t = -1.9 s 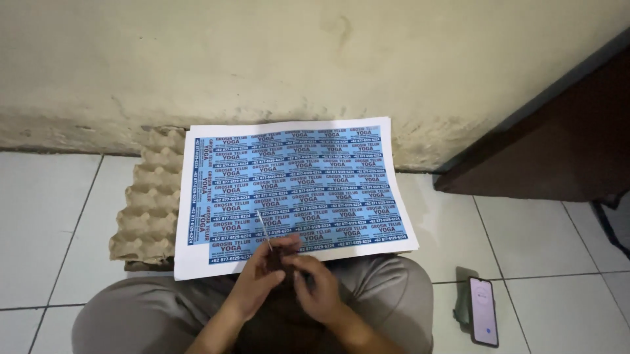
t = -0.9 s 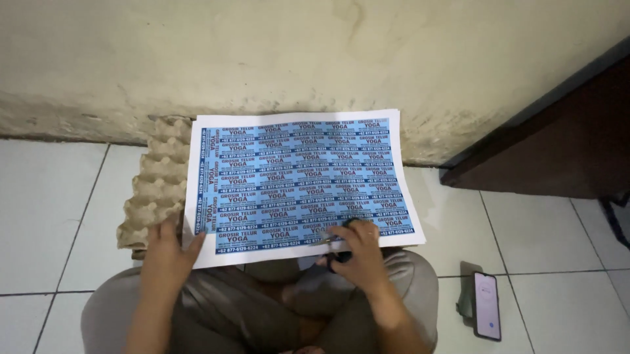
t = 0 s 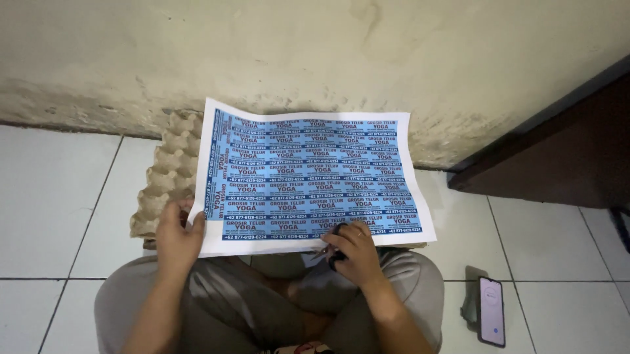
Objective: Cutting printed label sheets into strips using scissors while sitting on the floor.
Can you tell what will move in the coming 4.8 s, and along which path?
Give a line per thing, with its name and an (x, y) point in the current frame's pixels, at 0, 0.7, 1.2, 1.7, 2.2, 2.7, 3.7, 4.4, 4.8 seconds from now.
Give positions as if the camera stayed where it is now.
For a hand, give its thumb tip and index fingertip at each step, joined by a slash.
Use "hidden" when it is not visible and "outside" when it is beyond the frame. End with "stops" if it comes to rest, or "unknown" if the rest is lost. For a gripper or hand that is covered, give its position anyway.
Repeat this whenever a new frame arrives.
black-handled scissors: (330, 252) (428, 203) (429, 200) (422, 202) (438, 212) (451, 205) (285, 294) (280, 294) (280, 291)
blue printed label sheet: (309, 177) (310, 174) (304, 172) (309, 182) (319, 177) (327, 176) (317, 170) stops
left hand: (201, 213)/(192, 205) (198, 221)/(192, 214) (204, 227)/(195, 221) (210, 227)/(197, 218) (223, 231)/(219, 207) (231, 237)/(226, 208) (260, 243)/(246, 205) (261, 248)/(250, 206) (261, 250)/(250, 208)
right hand: (333, 251)/(324, 237) (406, 211)/(432, 199) (408, 206)/(429, 199) (406, 213)/(427, 200) (425, 202)/(445, 202) (440, 200)/(462, 195) (274, 312)/(270, 291) (268, 304)/(266, 281) (268, 303)/(266, 282)

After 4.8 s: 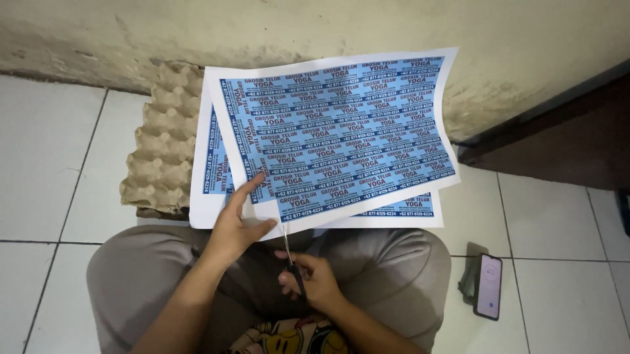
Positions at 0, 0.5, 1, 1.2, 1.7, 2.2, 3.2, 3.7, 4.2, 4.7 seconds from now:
left hand: (274, 221)/(263, 177) (275, 221)/(264, 177) (274, 221)/(263, 176) (275, 222)/(264, 176) (275, 221)/(264, 177) (271, 213)/(259, 174) (271, 214)/(264, 176) (271, 214)/(263, 176) (267, 211)/(261, 177) (263, 211)/(257, 176)

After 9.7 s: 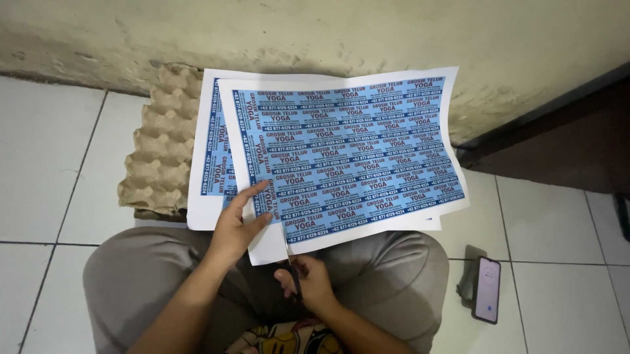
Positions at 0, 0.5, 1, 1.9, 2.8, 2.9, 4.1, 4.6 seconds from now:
black-handled scissors: (290, 264) (290, 264) (291, 262) (291, 262) (288, 269) (288, 273) (366, 240) (359, 255)
blue printed label sheet: (343, 157) (343, 158) (344, 159) (344, 159) (341, 159) (341, 159) (288, 180) (236, 184)
left hand: (270, 214)/(267, 183) (270, 214)/(268, 184) (271, 216)/(268, 184) (271, 215)/(268, 184) (269, 213)/(263, 182) (268, 212)/(261, 181) (230, 285)/(171, 257) unknown
right hand: (277, 272)/(279, 268) (276, 271)/(279, 271) (278, 269)/(282, 272) (277, 269)/(281, 272) (275, 282)/(278, 267) (277, 295)/(279, 274) (341, 236)/(352, 209) (331, 261)/(323, 235)

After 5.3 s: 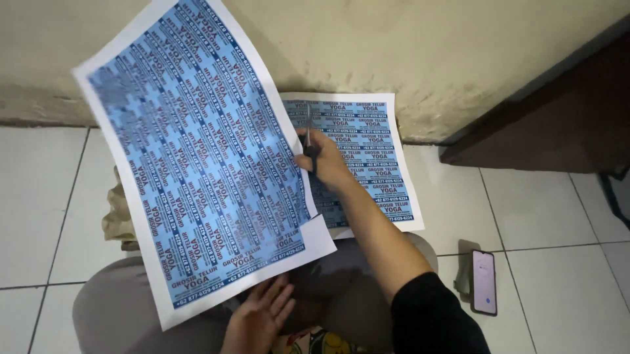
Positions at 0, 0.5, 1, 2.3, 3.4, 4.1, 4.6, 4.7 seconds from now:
black-handled scissors: (309, 146) (323, 176) (327, 232) (332, 238) (328, 237) (325, 287) (317, 283) (316, 283)
blue printed label sheet: (197, 157) (196, 178) (196, 181) (199, 175) (189, 176) (198, 175) stops
left hand: (255, 289)/(268, 275) (268, 274)/(267, 273) (268, 260)/(276, 264) (298, 248)/(293, 238) (290, 246)/(289, 236) (297, 245)/(298, 277) (300, 253)/(297, 266) (300, 254)/(297, 265)
right hand: (293, 160)/(291, 136) (307, 182)/(307, 166) (311, 236)/(321, 211) (313, 243)/(323, 218) (310, 245)/(328, 222) (311, 300)/(325, 286) (304, 296)/(319, 287) (303, 295)/(318, 287)

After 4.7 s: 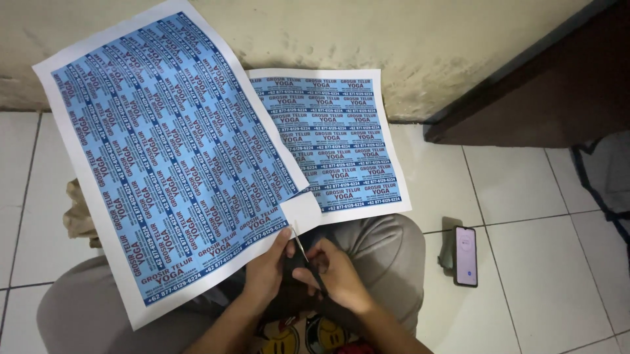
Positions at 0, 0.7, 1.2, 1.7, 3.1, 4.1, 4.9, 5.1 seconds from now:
blue printed label sheet: (171, 154) (170, 155) (170, 155) (168, 157) (169, 161) (174, 163) stops
left hand: (287, 230)/(285, 242) (288, 230)/(286, 241) (287, 231)/(285, 238) (274, 228)/(279, 239) (278, 231)/(283, 251) (280, 236)/(276, 237) (279, 238)/(268, 229) (279, 237)/(265, 227)
right hand: (293, 272)/(308, 263) (292, 272)/(308, 264) (292, 273)/(308, 264) (291, 273)/(306, 264) (288, 268)/(303, 261) (287, 261)/(301, 256) (286, 256)/(297, 249) (286, 256)/(296, 247)

